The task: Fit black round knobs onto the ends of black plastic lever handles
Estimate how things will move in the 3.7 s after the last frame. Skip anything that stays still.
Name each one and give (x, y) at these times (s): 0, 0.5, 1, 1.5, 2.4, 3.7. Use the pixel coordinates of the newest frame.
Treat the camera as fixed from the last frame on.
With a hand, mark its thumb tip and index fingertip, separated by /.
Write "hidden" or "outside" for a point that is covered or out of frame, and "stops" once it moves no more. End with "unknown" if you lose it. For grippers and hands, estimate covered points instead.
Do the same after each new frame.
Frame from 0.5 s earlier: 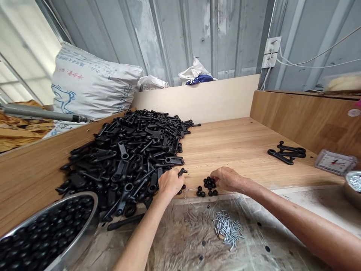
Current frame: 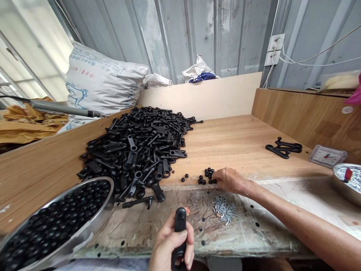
black plastic lever handle: (180, 235) (194, 256) (226, 267) outside outside hidden
black round knob: (215, 179) (219, 190) (243, 249) (251, 260) outside hidden
left hand: (186, 231)/(188, 214) (192, 233)/(195, 213) (232, 267)/(214, 224) outside/(225, 236) outside/(258, 257) (152, 197)/(164, 189)
right hand: (221, 184)/(217, 185) (218, 195)/(216, 193) (248, 253)/(235, 242) (256, 263)/(244, 257) (267, 269)/outside (196, 171)/(195, 174)

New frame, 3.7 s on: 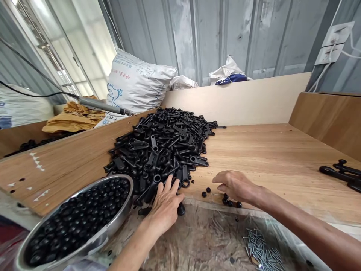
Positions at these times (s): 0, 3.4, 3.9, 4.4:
right hand: (222, 187)/(220, 191) (317, 270)/(292, 248) (273, 245)/(266, 244) (274, 254)/(266, 254)

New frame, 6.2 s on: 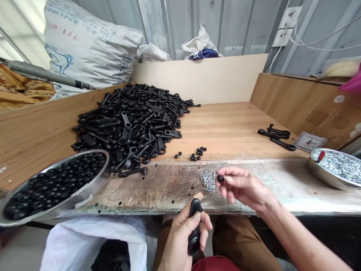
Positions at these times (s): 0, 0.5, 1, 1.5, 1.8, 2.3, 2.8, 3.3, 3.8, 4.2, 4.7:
black plastic lever handle: (195, 225) (205, 225) (202, 228) (203, 237) (205, 242) (201, 223) (206, 216) (211, 224) (215, 215) (222, 210) (219, 204)
black round knob: (221, 178) (221, 215) (216, 221) (214, 228) (215, 232) (209, 217) (216, 210) (218, 214) (224, 209) (230, 206) (233, 199)
left hand: (198, 212)/(202, 196) (207, 224)/(202, 201) (200, 228)/(195, 201) (202, 242)/(193, 211) (207, 247)/(195, 216) (199, 226)/(195, 197) (200, 214)/(199, 190) (206, 224)/(203, 197) (214, 217)/(209, 193) (219, 211)/(216, 190) (218, 205)/(211, 190)
right hand: (224, 179)/(216, 175) (225, 214)/(217, 212) (219, 223)/(209, 221) (216, 231)/(208, 229) (216, 232)/(208, 234) (210, 211)/(207, 222) (219, 204)/(209, 206) (220, 212)/(212, 215) (225, 204)/(220, 216) (230, 202)/(229, 217) (239, 197)/(226, 195)

